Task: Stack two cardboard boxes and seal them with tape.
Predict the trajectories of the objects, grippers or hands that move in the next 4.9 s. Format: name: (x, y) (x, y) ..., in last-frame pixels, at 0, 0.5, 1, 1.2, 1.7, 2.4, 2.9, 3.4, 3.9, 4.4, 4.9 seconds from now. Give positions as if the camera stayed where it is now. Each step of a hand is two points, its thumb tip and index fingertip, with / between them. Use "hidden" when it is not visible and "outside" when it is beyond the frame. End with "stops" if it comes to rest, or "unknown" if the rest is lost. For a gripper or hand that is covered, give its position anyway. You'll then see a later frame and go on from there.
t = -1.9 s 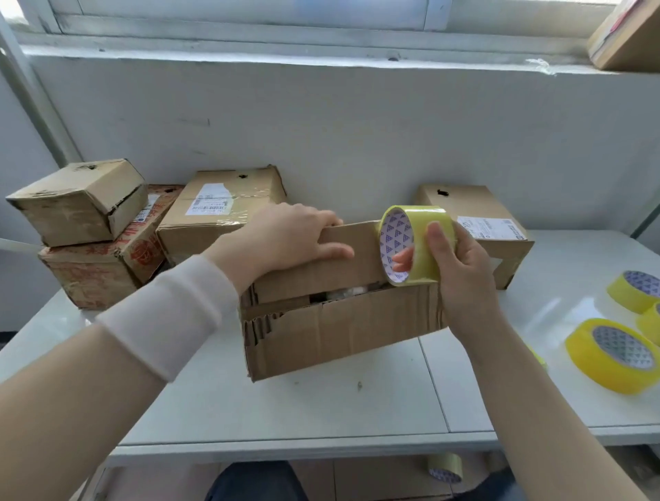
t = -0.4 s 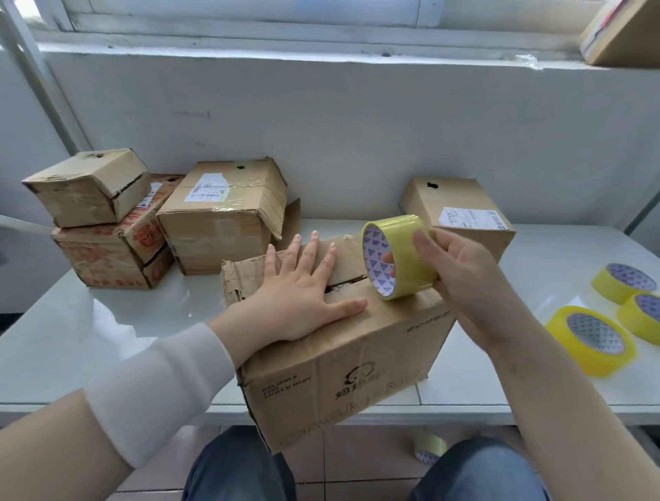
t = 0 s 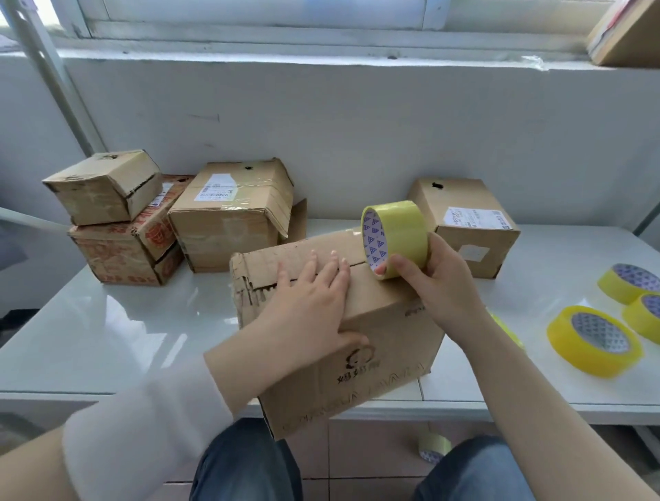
brown ORG.MAMA cardboard box: (335, 333) (329, 289) (331, 287) (332, 286) (335, 284) (328, 295) (321, 293) stops
thin yellowish tape roll: (394, 239) (390, 252) (391, 326) (383, 341) (383, 332) (371, 240) (368, 244) (371, 274) (381, 317) stops
left hand: (371, 336)/(347, 251) (336, 297)/(329, 237) (338, 290)/(330, 235) (337, 292)/(328, 233) (266, 287)/(240, 245) (270, 246)/(231, 221) (337, 314)/(343, 277) (340, 308)/(344, 274) stops
right hand: (383, 251)/(388, 245) (399, 234)/(379, 234) (399, 305)/(387, 310) (378, 335)/(374, 338) (380, 325)/(374, 324) (376, 202)/(364, 225) (363, 223)/(362, 233) (370, 249)/(361, 259) (393, 293)/(382, 304) (393, 295)/(382, 296) (384, 318)/(379, 300)

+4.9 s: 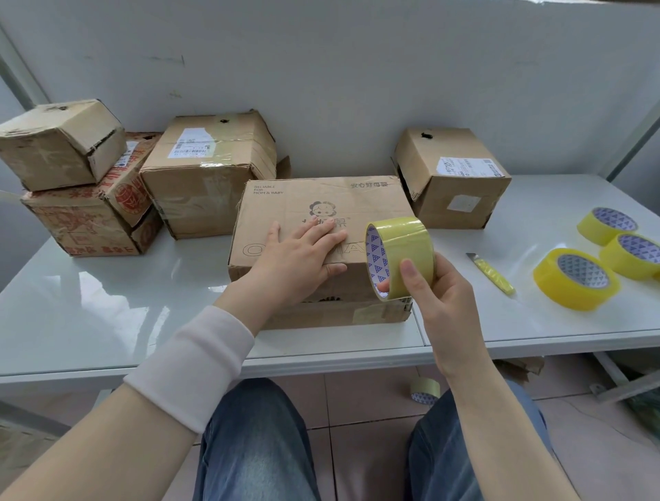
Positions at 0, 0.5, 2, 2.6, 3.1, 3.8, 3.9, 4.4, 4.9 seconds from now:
thin yellowish tape roll: (399, 258) (406, 271) (388, 355) (390, 351) (397, 363) (401, 352) (400, 352) (398, 356) (393, 360)
yellow utility knife: (492, 274) (492, 274) (492, 274) (492, 274) (492, 274) (479, 275) (482, 276) (450, 287) (407, 299)
left hand: (344, 258)/(345, 226) (345, 257)/(345, 226) (345, 265)/(345, 223) (344, 253)/(344, 228) (391, 312)/(385, 304) (383, 314)/(382, 308) (383, 314)/(383, 310) (378, 303)/(385, 307) (376, 299)/(384, 309)
right hand: (401, 263)/(393, 246) (410, 250)/(400, 252) (377, 350)/(374, 350) (372, 345)/(376, 342) (396, 374)/(388, 366) (496, 284)/(501, 272) (495, 285)/(500, 277) (437, 288)/(436, 276) (407, 298)/(412, 293)

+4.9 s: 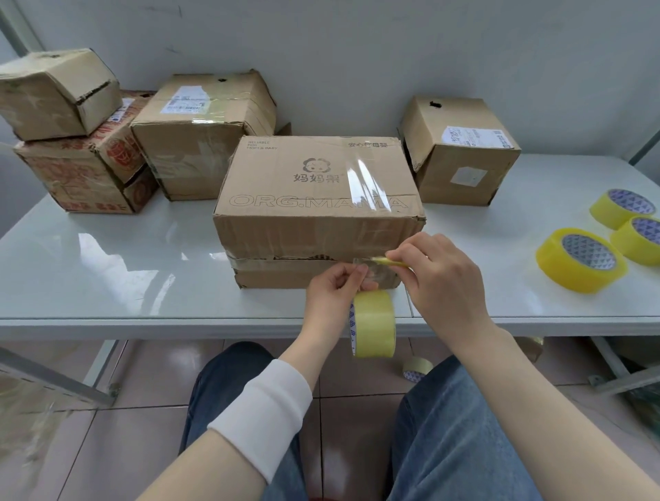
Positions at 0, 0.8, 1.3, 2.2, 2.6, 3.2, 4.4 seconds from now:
brown ORG.MAMA cardboard box: (320, 211) (320, 211) (320, 211) (320, 211) (320, 211) (319, 204) (342, 196)
thin yellowish tape roll: (372, 323) (372, 323) (396, 341) (499, 269) (484, 260) (512, 227) (512, 227)
yellow utility knife: (392, 262) (392, 262) (436, 268) (530, 222) (504, 236) (527, 238) (527, 238)
left hand: (362, 265)/(369, 275) (365, 265)/(369, 277) (403, 283)/(409, 291) (500, 250)/(476, 215) (483, 248)/(484, 242) (375, 232)/(366, 191) (398, 173)/(369, 117)
right hand: (394, 264)/(398, 258) (400, 264)/(404, 259) (436, 266)/(437, 269) (518, 216)/(529, 218) (505, 226)/(499, 234) (392, 210)/(392, 190) (394, 232)/(434, 180)

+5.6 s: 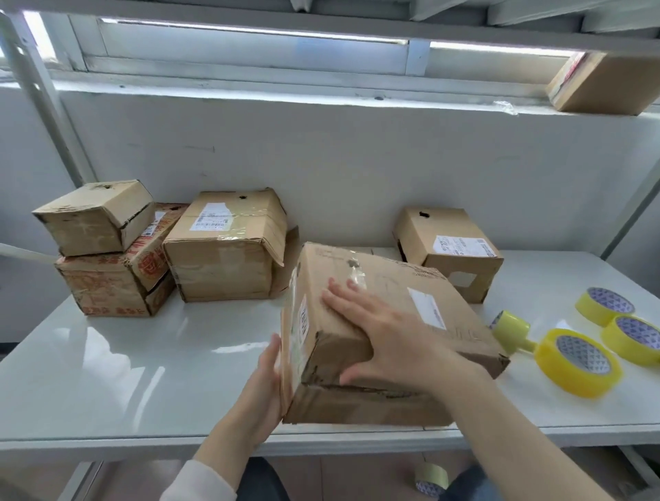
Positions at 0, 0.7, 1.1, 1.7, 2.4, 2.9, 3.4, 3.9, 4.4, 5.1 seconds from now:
brown ORG.MAMA cardboard box: (384, 336) (372, 351) (370, 351) (368, 350) (384, 347) (381, 337) (365, 351) (365, 329) (369, 335) (361, 331)
left hand: (278, 328)/(308, 333) (329, 278)/(323, 264) (325, 283)/(323, 265) (301, 399)/(278, 355) (368, 296)/(298, 264) (315, 338)/(324, 346) (289, 331)/(300, 325) (356, 319)/(350, 281) (365, 350)/(357, 295) (566, 356)/(544, 332)
right hand: (330, 376)/(319, 282) (328, 355)/(318, 323) (317, 376)/(310, 335) (430, 392)/(442, 330) (472, 317)/(456, 349) (481, 338)/(461, 345) (456, 348)/(417, 355) (416, 382)/(402, 380) (412, 343)/(404, 320) (579, 341)/(574, 341)

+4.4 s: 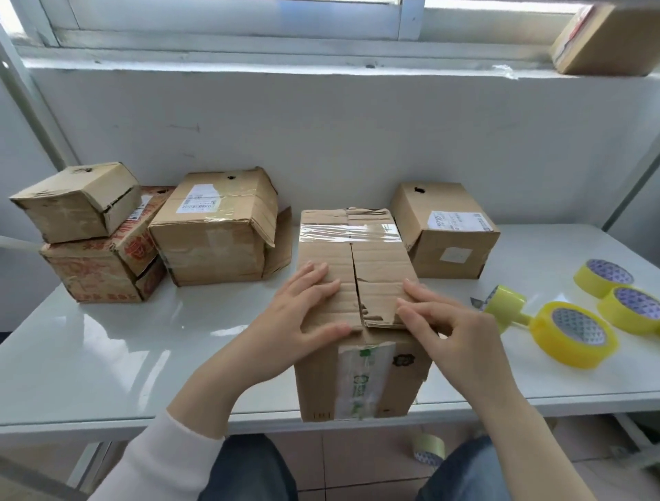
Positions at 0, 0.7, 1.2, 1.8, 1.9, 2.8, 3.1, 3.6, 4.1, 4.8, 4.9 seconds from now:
thin yellowish tape roll: (502, 308) (502, 308) (500, 310) (497, 335) (504, 336) (519, 310) (518, 295) (453, 236) (403, 226) (367, 250) (366, 245)
yellow utility knife: (518, 318) (518, 318) (514, 315) (503, 304) (512, 303) (541, 273) (540, 279) (457, 358) stops
left hand: (349, 327)/(344, 272) (559, 328)/(537, 304) (510, 311)/(503, 307) (499, 310)/(487, 298) (505, 311)/(504, 299) (527, 291)/(517, 294) (531, 250)/(531, 261) (438, 179)/(438, 186) (386, 139)/(373, 148) (351, 130)/(342, 133) (352, 123)/(344, 123)
right hand: (398, 318)/(391, 296) (573, 312)/(569, 313) (520, 296)/(515, 300) (511, 302)/(503, 298) (522, 300)/(517, 296) (549, 278)/(557, 267) (545, 288)/(547, 285) (484, 281)/(479, 277) (390, 229)/(393, 236) (351, 254)/(353, 246) (353, 240)/(355, 241)

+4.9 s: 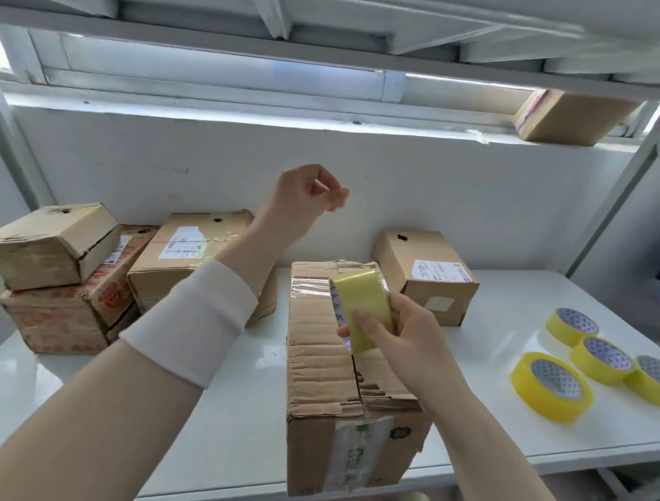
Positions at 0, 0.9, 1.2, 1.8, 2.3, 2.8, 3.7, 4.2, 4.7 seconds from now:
brown ORG.MAMA cardboard box: (351, 379) (351, 379) (351, 379) (351, 379) (351, 379) (351, 379) (355, 376) (350, 386) (350, 357)
thin yellowish tape roll: (362, 311) (363, 307) (360, 307) (359, 308) (360, 302) (370, 342) outside (381, 476) (383, 277)
left hand: (350, 192)/(343, 194) (338, 251)/(331, 253) (333, 261)/(328, 264) (353, 258)/(343, 266) (353, 270)/(343, 263) (355, 273)/(342, 261) (358, 290)/(356, 277) (308, 379)/(313, 367) (296, 221)/(294, 239)
right hand: (351, 308)/(352, 308) (358, 270)/(343, 293) (352, 269)/(341, 293) (352, 271)/(340, 289) (347, 303)/(344, 301) (359, 348)/(351, 339) (365, 470)/(360, 485) (375, 445)/(359, 436) (390, 222)/(365, 249)

